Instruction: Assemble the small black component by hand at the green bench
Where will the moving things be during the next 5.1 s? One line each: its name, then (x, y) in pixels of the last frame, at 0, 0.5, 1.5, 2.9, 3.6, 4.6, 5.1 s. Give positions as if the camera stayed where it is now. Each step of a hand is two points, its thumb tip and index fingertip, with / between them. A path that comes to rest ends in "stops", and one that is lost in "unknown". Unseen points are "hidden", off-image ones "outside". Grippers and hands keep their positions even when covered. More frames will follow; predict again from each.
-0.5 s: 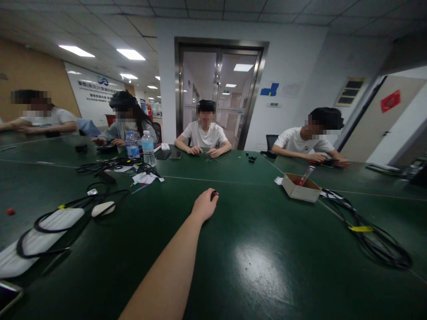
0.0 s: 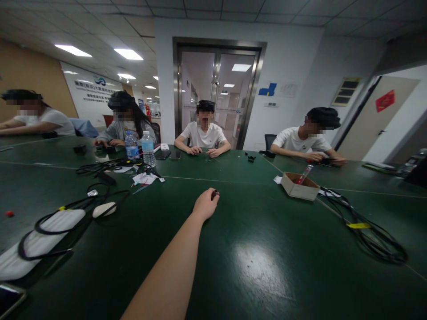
left hand: (218, 196)/(219, 195) (219, 196)/(217, 194) (218, 189)/(215, 188) (215, 186)/(213, 188) (220, 188)/(215, 190) (219, 187)/(214, 192) (220, 191)/(216, 188)

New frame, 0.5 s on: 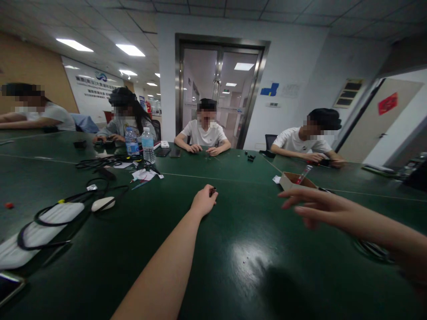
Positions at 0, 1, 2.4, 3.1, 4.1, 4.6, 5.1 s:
left hand: (217, 193)/(216, 192) (216, 186)/(214, 186) (213, 183)/(211, 185) (218, 186)/(213, 188) (217, 185)/(212, 190) (219, 188)/(214, 185) (217, 185)/(214, 184)

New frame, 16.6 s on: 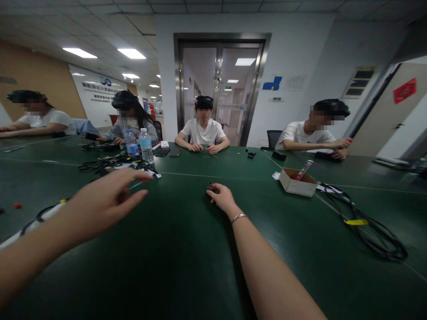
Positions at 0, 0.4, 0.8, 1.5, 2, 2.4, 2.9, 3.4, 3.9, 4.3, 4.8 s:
left hand: (161, 191)/(164, 179) (213, 187)/(214, 185) (210, 185)/(210, 184) (208, 182)/(206, 185) (208, 181)/(205, 185) (208, 181)/(205, 185) (208, 180)/(207, 185) (212, 185)/(209, 187) (210, 184)/(211, 183) (211, 186)/(208, 185) (210, 186)/(210, 186)
right hand: (207, 192)/(208, 190) (210, 193)/(211, 189) (215, 187)/(215, 184) stops

